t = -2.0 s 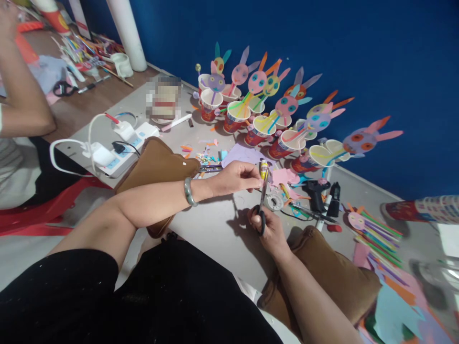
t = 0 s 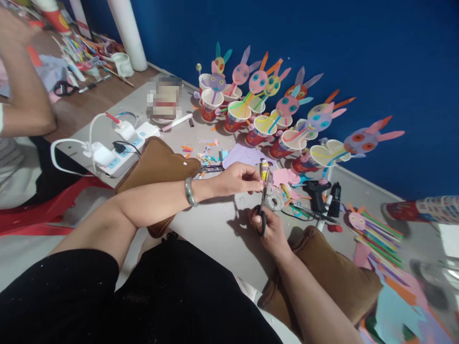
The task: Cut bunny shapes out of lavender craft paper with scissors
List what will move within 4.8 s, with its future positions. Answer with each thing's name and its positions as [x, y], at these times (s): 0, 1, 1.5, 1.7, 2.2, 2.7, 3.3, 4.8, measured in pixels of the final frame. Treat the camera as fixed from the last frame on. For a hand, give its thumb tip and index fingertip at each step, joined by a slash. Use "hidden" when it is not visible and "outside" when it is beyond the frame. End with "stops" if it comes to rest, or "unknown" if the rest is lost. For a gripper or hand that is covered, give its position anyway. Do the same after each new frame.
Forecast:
left hand: [264, 186]/[258, 188] [263, 186]/[258, 187] [265, 184]/[257, 186] [266, 176]/[260, 185] [267, 188]/[258, 187] stops

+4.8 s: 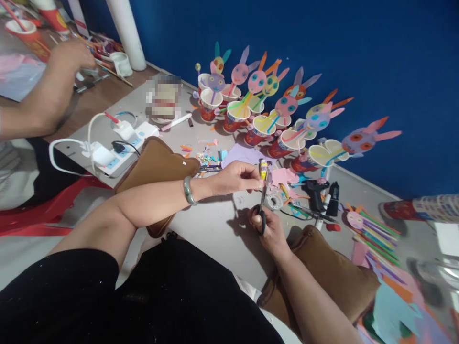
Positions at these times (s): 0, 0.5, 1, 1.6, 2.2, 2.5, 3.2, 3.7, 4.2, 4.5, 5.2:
left hand: [264, 185]/[257, 187] [264, 182]/[256, 186] [264, 182]/[259, 184] [262, 180]/[258, 182] [262, 180]/[258, 183] [255, 188]/[250, 189] [200, 194]/[207, 195] [203, 191]/[206, 192] [204, 193]/[209, 188] [197, 193]/[206, 189] [196, 193]/[205, 191]

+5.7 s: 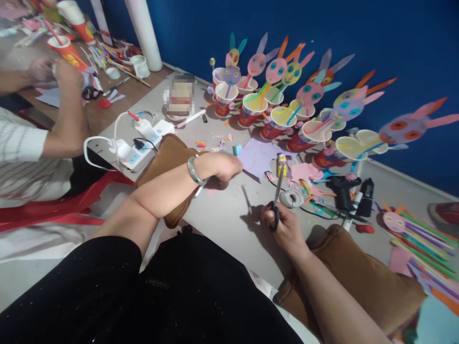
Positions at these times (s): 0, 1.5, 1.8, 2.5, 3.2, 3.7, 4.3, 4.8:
black-handled scissors: [277, 198] [232, 221] [232, 220] [339, 201] [303, 208] [328, 204] stops
lavender paper sheet: [258, 158] [258, 158] [262, 155] [296, 183] [282, 178] [285, 172] [283, 172] [291, 172]
right hand: [262, 208]/[265, 219] [243, 229]/[252, 229] [244, 228]/[253, 229] [296, 199]/[290, 206] [274, 207]/[290, 214] [287, 202]/[300, 209] [289, 201]/[299, 204] [286, 203]/[301, 209]

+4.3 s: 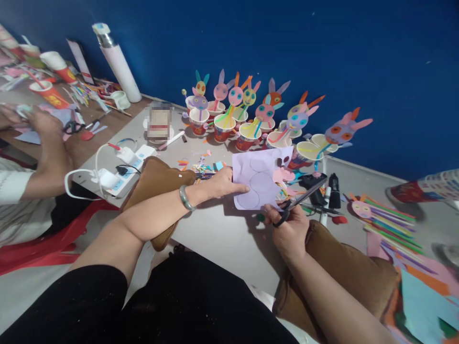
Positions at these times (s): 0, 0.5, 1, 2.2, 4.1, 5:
black-handled scissors: [296, 202] [295, 203] [300, 204] [265, 203] stops
lavender paper sheet: [258, 179] [264, 178] [265, 171] [254, 159] stops
right hand: [265, 205]/[275, 206] [263, 207]/[277, 211] [266, 204]/[275, 209] [253, 214]/[254, 218] stops

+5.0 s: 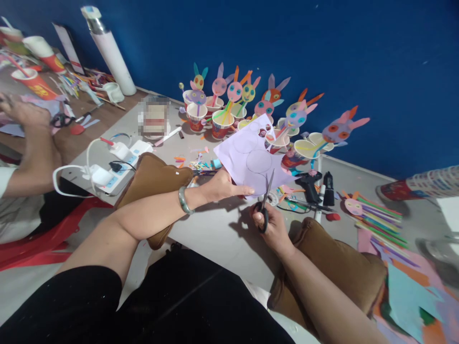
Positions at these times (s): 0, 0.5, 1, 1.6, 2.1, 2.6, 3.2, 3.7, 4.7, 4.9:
lavender paper sheet: [251, 157] [254, 156] [255, 156] [258, 157] [259, 158] [260, 158] [260, 160] [261, 160] [258, 170] [258, 169]
left hand: [260, 193]/[255, 179] [258, 191]/[251, 185] [256, 194]/[246, 186] [256, 192]/[244, 189] [257, 189]/[241, 189] [252, 188]/[242, 190] [250, 187]/[243, 188] [250, 186]/[242, 187] [254, 181]/[240, 188] [254, 181]/[243, 188]

